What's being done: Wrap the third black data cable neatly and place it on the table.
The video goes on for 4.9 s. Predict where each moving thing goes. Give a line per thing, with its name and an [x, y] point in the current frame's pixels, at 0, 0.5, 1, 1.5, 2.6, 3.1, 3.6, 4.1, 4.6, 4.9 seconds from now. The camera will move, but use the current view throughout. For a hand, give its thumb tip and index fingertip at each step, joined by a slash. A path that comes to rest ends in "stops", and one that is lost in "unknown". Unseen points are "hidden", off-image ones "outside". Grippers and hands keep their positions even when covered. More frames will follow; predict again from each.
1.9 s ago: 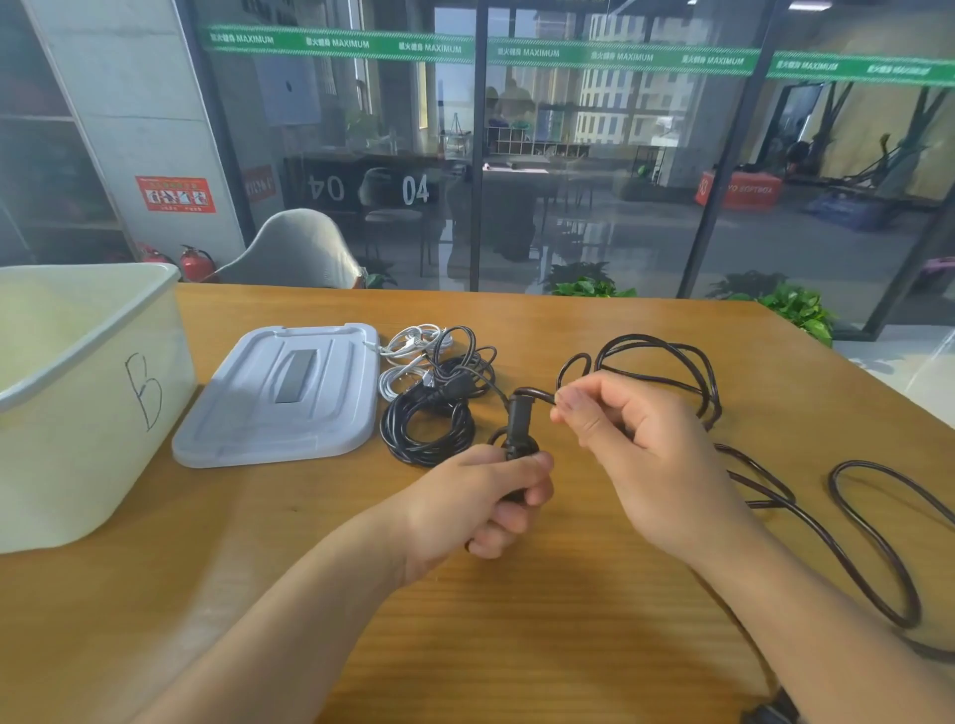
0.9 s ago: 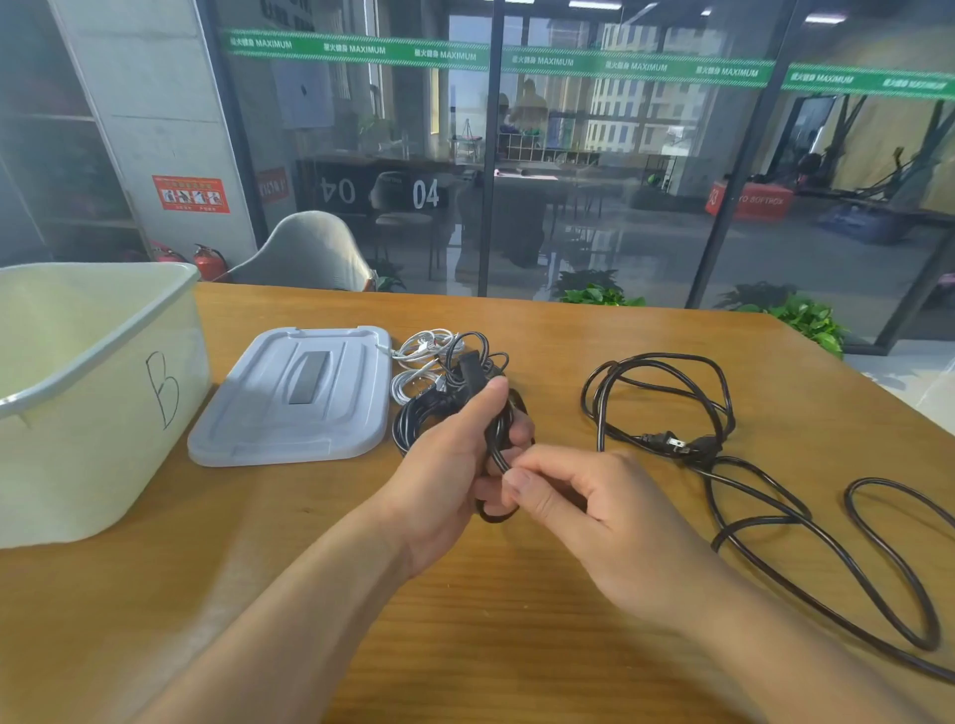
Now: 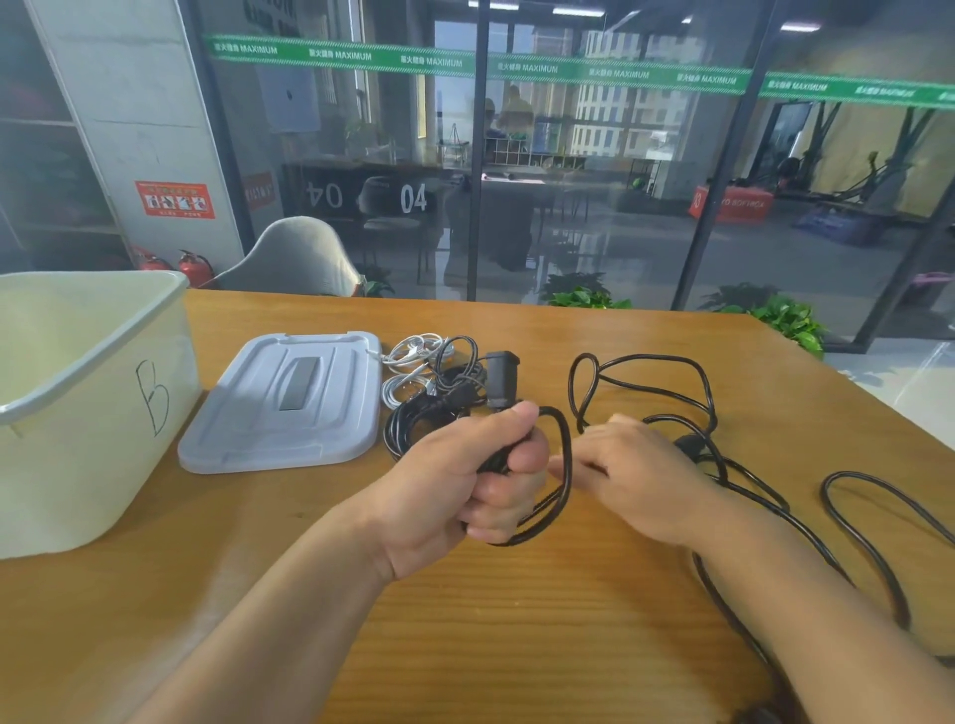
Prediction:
black power cable with straight connector: [530, 455] [540, 464] [533, 474] [519, 450] [493, 448] [516, 474] [530, 470] [485, 427] [488, 441] [488, 444]
left hand: [535, 409]/[516, 466] [553, 484]/[520, 530] [548, 475]/[521, 520] [536, 451]/[515, 502] [513, 389]/[550, 408] [525, 433]/[543, 484] [561, 482]/[554, 532] [496, 415]/[494, 466] [514, 398]/[532, 414] [510, 385]/[546, 399]
right hand: [544, 458]/[584, 493] [646, 390]/[675, 430] [573, 453]/[591, 480] [553, 414]/[554, 461] [470, 529]/[492, 588] [552, 475]/[601, 505] [571, 423]/[613, 445] [550, 445]/[522, 480] [490, 500]/[462, 551] [488, 499]/[486, 561]

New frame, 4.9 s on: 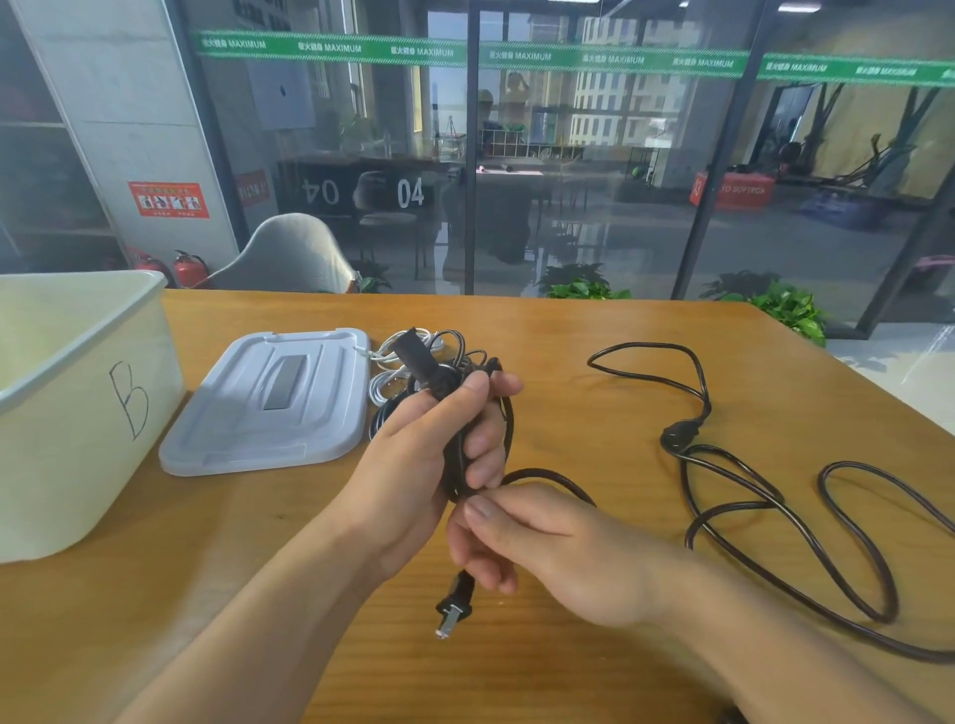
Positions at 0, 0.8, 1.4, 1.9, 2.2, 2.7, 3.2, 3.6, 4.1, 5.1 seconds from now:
black power cable with straight connector: [466, 440] [466, 421] [504, 463] [485, 454] [507, 484] [516, 516] [507, 512] [517, 499] [530, 495] [479, 437]
left hand: [486, 379]/[525, 393] [447, 344]/[467, 402] [528, 431]/[521, 493] [499, 405]/[487, 461] [520, 437]/[508, 495] [546, 456]/[521, 515] [536, 426]/[520, 500] [514, 401]/[519, 463] [528, 396]/[544, 427] [431, 349]/[463, 365]
right hand: [466, 497]/[465, 561] [535, 448]/[561, 471] [564, 432]/[594, 420] [611, 372]/[609, 385] [594, 398]/[590, 378] [558, 395]/[517, 420] [562, 388]/[527, 429] [556, 376]/[530, 409] [571, 378]/[544, 417] [578, 403]/[571, 446]

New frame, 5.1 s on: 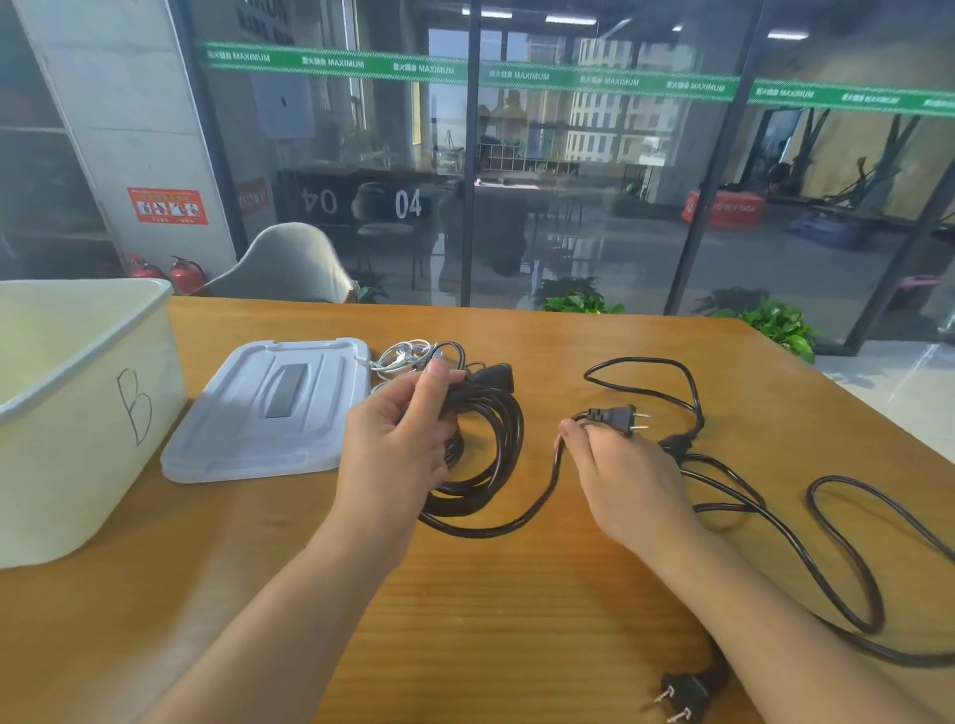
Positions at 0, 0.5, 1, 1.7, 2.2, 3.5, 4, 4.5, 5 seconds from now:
black power cable with straight connector: [480, 448] [477, 453] [479, 467] [478, 466] [482, 471] [495, 466] [486, 465] [483, 470] [489, 472]
left hand: [436, 362]/[467, 377] [436, 362]/[469, 380] [447, 379]/[474, 398] [444, 373]/[473, 388] [445, 379]/[476, 401] [471, 391]/[490, 419] [458, 381]/[486, 406] [456, 387]/[474, 430] [463, 392]/[488, 429]
right hand: [577, 416]/[569, 457] [554, 435]/[542, 406] [544, 426]/[542, 434] [513, 468]/[482, 462] [511, 479]/[507, 430] [698, 360]/[669, 383] [540, 460]/[523, 474] [509, 482]/[482, 456] [474, 480]/[494, 403]

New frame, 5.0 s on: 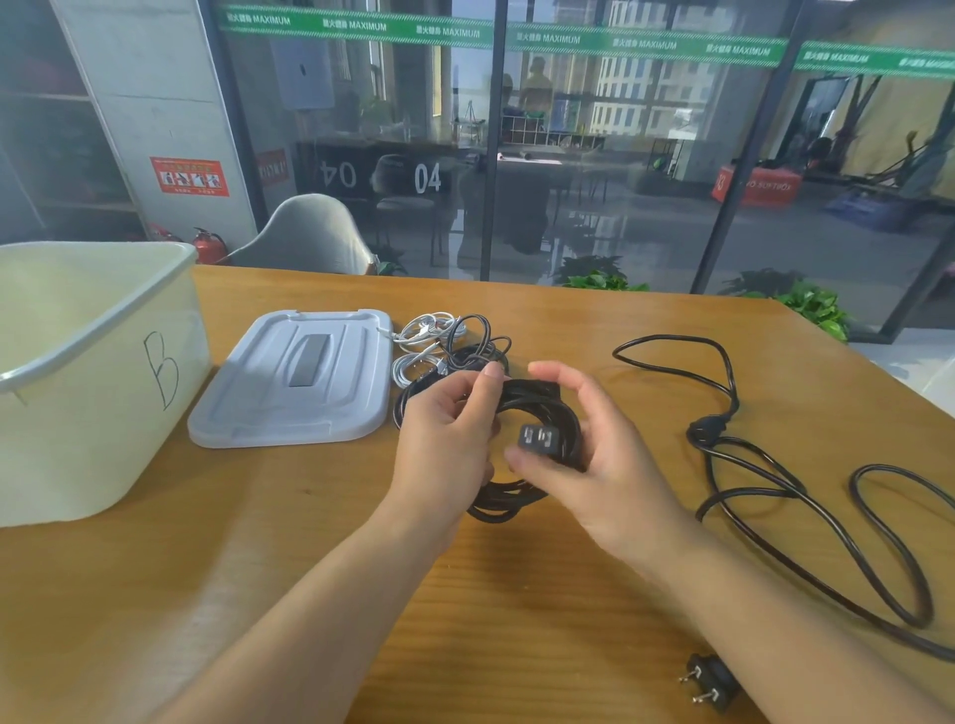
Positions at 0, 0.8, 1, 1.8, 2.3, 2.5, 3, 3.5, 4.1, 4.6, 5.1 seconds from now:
black power cable with straight connector: [519, 446] [539, 446] [521, 445] [524, 435] [538, 442] [538, 450] [542, 448] [544, 441] [568, 429] [562, 446] [560, 453]
left hand: [493, 363]/[518, 403] [513, 373]/[531, 413] [500, 367]/[521, 403] [491, 351]/[512, 399] [526, 424]/[537, 371] [518, 426]/[529, 385] [529, 420]/[534, 438] [516, 383]/[547, 418] [536, 385]/[538, 418] [546, 425]/[546, 424] [560, 409]/[541, 450]
right hand: [503, 454]/[526, 375] [643, 354]/[619, 367] [606, 379]/[619, 367] [555, 404]/[534, 413] [569, 407]/[564, 431] [560, 412]/[570, 434] [566, 405]/[564, 435] [571, 395]/[546, 392] [538, 422]/[576, 355] [580, 383]/[581, 383] [555, 440]/[551, 371]

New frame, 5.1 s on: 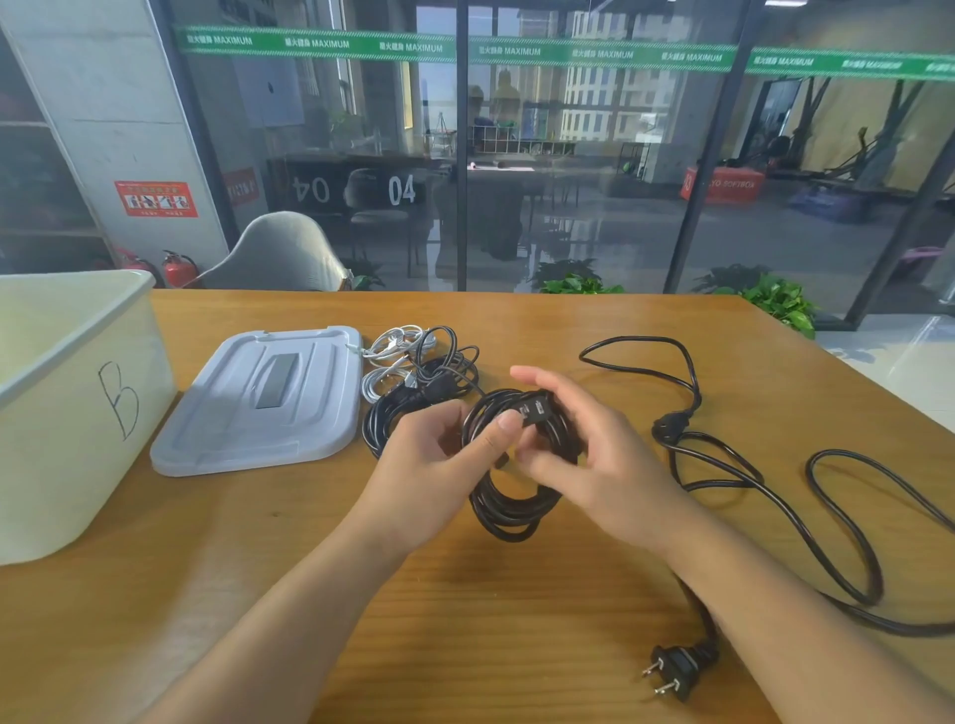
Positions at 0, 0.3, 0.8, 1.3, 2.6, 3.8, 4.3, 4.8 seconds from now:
black power cable with straight connector: [519, 460] [526, 448] [509, 472] [519, 481] [524, 473] [497, 458] [517, 455] [528, 431]
left hand: [516, 416]/[501, 457] [524, 414]/[497, 443] [509, 454]/[476, 456] [490, 436]/[516, 453] [508, 482]/[516, 437] [483, 423]/[493, 393] [526, 496]/[494, 408] [512, 469]/[497, 401]
right hand: [514, 447]/[507, 379] [523, 407]/[547, 355] [540, 386]/[539, 436] [543, 390]/[542, 437] [557, 388]/[548, 419] [516, 415]/[514, 381] [535, 425]/[537, 387] [514, 449]/[546, 376]

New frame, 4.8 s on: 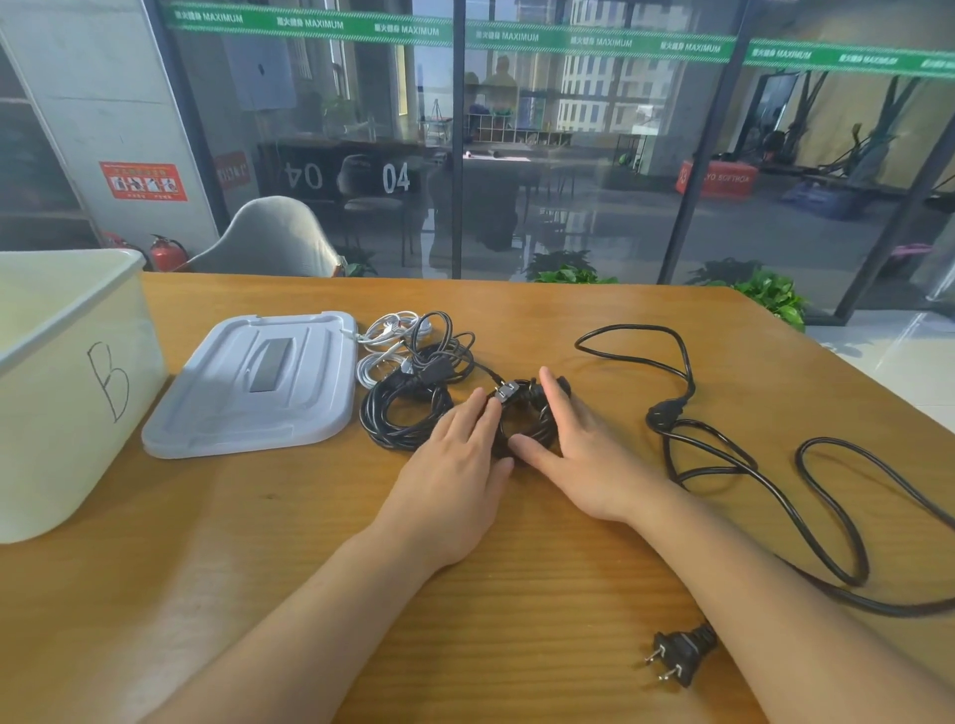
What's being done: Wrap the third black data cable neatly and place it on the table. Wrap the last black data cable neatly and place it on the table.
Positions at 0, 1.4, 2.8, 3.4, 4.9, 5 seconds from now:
black power cable with straight connector: [524, 417] [530, 387] stops
black power cable with angled connector: [751, 470] [751, 470] [668, 473] [676, 479] [672, 494] [666, 486]
left hand: [508, 454]/[493, 387] [571, 500]/[564, 428] [443, 361]/[490, 375] [447, 351]/[515, 381] [477, 355]/[539, 410] [488, 369]/[551, 426]
right hand: [510, 434]/[542, 362] [694, 436]/[650, 399] [480, 416]/[487, 446] [478, 439]/[479, 465] [544, 429]/[576, 448] [551, 422]/[588, 436]

